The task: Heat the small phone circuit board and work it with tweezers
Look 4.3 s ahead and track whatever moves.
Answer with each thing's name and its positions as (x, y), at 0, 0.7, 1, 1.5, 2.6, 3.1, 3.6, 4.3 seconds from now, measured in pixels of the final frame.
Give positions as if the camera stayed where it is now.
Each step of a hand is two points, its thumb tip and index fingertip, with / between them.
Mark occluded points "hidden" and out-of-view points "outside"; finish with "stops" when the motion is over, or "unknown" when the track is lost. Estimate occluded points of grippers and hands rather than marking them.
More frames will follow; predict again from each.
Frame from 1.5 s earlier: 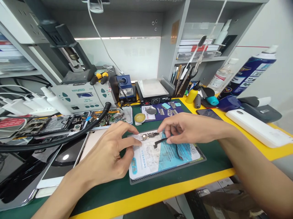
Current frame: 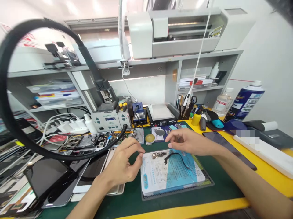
black hot air gun handpiece with hose: (93, 69) (93, 69) (93, 69) (93, 69) (84, 66) (60, 58) (106, 103) (112, 113)
left hand: (140, 154)/(145, 155) (101, 117)/(101, 121) (80, 107)/(81, 109) (98, 120)/(95, 113) (96, 64)/(89, 63) (52, 33)/(52, 41) (124, 111)/(125, 104) (119, 122)/(125, 118)
right hand: (168, 145)/(168, 146) (166, 139)/(167, 143) (166, 140)/(167, 144) (166, 140)/(167, 144) (174, 127)/(171, 128) (183, 114)/(182, 117) (181, 123)/(184, 124) (193, 106)/(195, 109)

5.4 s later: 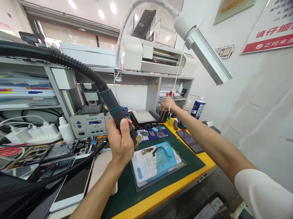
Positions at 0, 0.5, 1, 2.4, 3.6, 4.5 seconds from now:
metal tweezers: hidden (169, 100) (158, 124) (157, 123) stops
right hand: (158, 102)/(160, 103) (167, 92)/(168, 94) (154, 120)/(157, 123) (153, 126)/(156, 127) stops

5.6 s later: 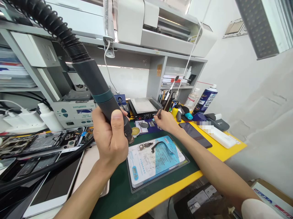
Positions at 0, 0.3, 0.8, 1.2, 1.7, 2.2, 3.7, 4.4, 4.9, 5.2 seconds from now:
metal tweezers: (158, 113) (158, 113) (158, 113) (158, 113) (158, 113) (158, 113) (165, 112) (163, 112) (168, 111) (166, 113)
right hand: (154, 116)/(157, 117) (154, 116)/(157, 117) (154, 117)/(157, 117) (154, 117)/(157, 117) (154, 117)/(157, 117) (153, 117)/(156, 117) (159, 116)/(162, 117) (158, 115)/(161, 115) (162, 114)/(166, 116) (161, 116)/(164, 118)

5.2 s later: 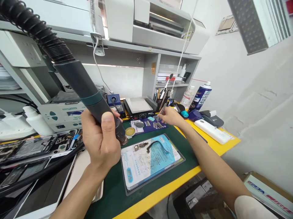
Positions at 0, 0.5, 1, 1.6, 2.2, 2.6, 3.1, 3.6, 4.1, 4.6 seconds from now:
metal tweezers: (162, 111) (161, 113) (161, 112) (167, 111) (165, 112) (167, 110) (167, 109) (165, 109) stops
right hand: (156, 115)/(160, 117) (156, 116)/(159, 117) (156, 116)/(159, 117) (161, 115)/(165, 117) (161, 116)/(165, 117) (162, 114)/(166, 115) (163, 111)/(166, 113) (160, 112)/(164, 114) (159, 112)/(162, 113) (158, 113)/(161, 113)

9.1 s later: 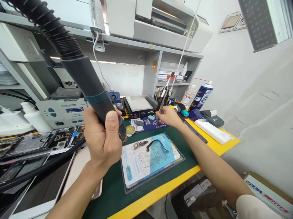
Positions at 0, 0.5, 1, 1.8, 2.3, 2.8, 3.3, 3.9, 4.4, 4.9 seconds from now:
black hot air gun handpiece with hose: (97, 99) (97, 98) (97, 98) (97, 99) (98, 99) (98, 99) (101, 98) (108, 94) (109, 101) (106, 104)
metal tweezers: (160, 109) (160, 109) (162, 107) (162, 108) (159, 109) (159, 109) (160, 108) (153, 116) (152, 121) (148, 128)
left hand: (113, 114)/(113, 110) (114, 113)/(114, 110) (114, 114)/(114, 110) (115, 114)/(114, 111) (114, 114)/(113, 111) (114, 115)/(114, 111) (115, 112)/(116, 110) (120, 100)/(119, 99) (116, 105)/(121, 105) (112, 108)/(119, 108)
right hand: (155, 113)/(158, 115) (155, 113)/(157, 115) (157, 111)/(160, 112) (156, 111)/(159, 113) (154, 113)/(157, 115) (154, 113)/(156, 114) (154, 110)/(157, 113) (146, 113)/(151, 119) (144, 126)/(146, 128) (142, 133)/(142, 136)

